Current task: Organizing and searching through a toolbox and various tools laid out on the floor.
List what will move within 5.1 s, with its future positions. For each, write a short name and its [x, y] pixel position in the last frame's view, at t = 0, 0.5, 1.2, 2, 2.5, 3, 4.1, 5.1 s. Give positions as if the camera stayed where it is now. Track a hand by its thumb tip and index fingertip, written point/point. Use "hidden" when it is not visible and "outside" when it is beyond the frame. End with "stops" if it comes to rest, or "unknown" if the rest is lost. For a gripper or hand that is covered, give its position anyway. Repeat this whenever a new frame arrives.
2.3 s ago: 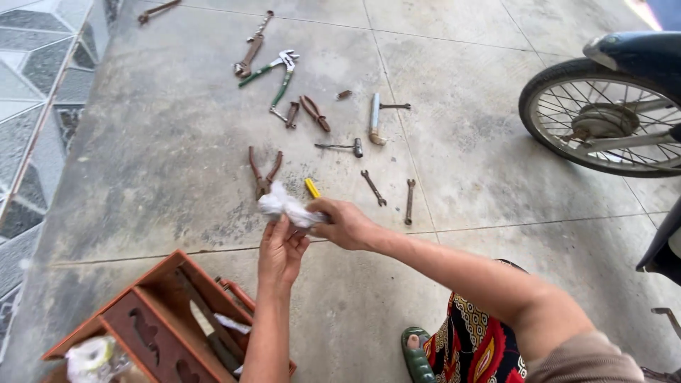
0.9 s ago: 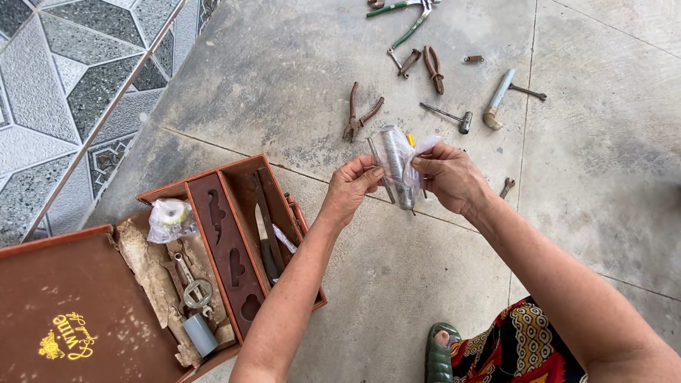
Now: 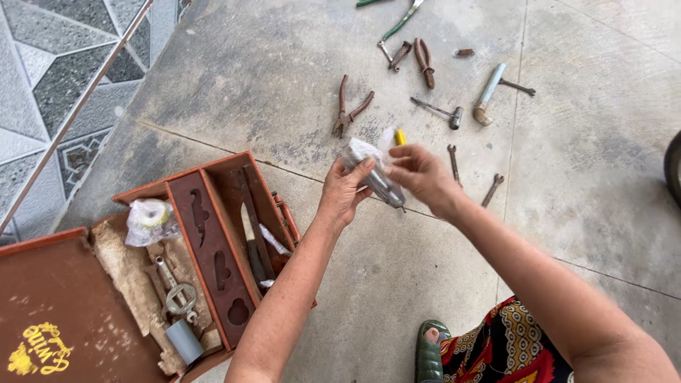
plastic bag of metal tools: [372, 173] [382, 175] [393, 168] [424, 160] [413, 155] [411, 152] [423, 142] [411, 154]
left hand: [376, 160]/[361, 157] [377, 163]/[369, 158] [381, 146]/[372, 137] [404, 148]/[406, 143] [380, 134]/[389, 129] [410, 157]/[402, 147] [413, 151]/[408, 140] [400, 148]/[394, 147]
right hand: [385, 172]/[393, 152] [394, 177]/[392, 169] [401, 164]/[402, 152] [428, 153]/[430, 146] [422, 145]/[425, 140] [428, 137]/[431, 132] [437, 142]/[428, 144] [399, 167]/[413, 158]

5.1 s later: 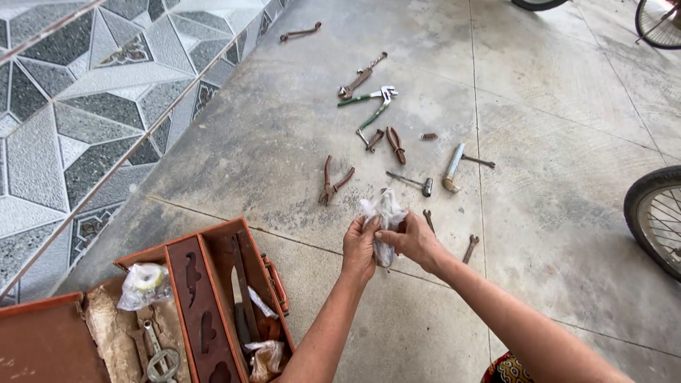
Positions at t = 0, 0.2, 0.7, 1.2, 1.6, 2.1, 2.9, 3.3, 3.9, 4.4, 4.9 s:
plastic bag of metal tools: [385, 223] [391, 228] [396, 224] [384, 223] [383, 220] [364, 219] [324, 235] [209, 302] [173, 339] [155, 353] [187, 363]
left hand: [376, 219]/[371, 218] [377, 219]/[373, 218] [392, 226]/[388, 216] [379, 222]/[373, 220] [371, 218]/[369, 214] [353, 220]/[353, 215] [327, 232]/[306, 218] [213, 307]/[197, 267] [169, 343]/[152, 312] [156, 349]/[154, 323] [201, 350]/[192, 337]
right hand: [375, 236]/[387, 227] [384, 235]/[388, 226] [399, 236]/[393, 221] [392, 208]/[392, 208] [392, 210]/[397, 211] [366, 225]/[362, 214] [334, 239]/[325, 226] [313, 283]/[301, 268] [258, 328]/[257, 321] [139, 336]/[144, 305] [185, 342]/[170, 337]

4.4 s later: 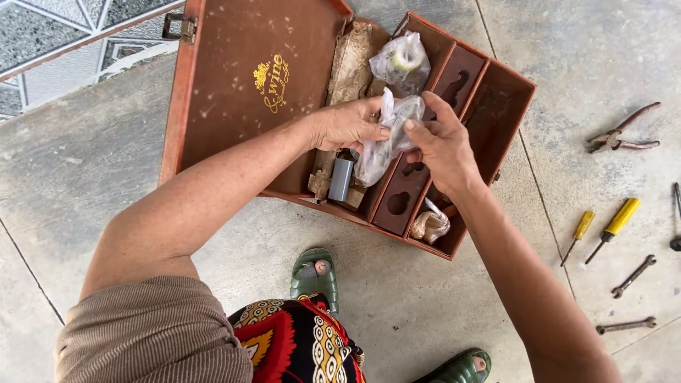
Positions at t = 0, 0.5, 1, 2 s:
plastic bag of metal tools: [387, 138] [374, 160] [378, 171] [390, 153]
left hand: [389, 135]/[397, 111] [386, 161]/[387, 144] [380, 163]/[379, 153] [383, 150]/[390, 140]
right hand: [408, 119]/[423, 94] [394, 148]/[388, 131] [389, 160]/[384, 152] [414, 169]/[404, 148]

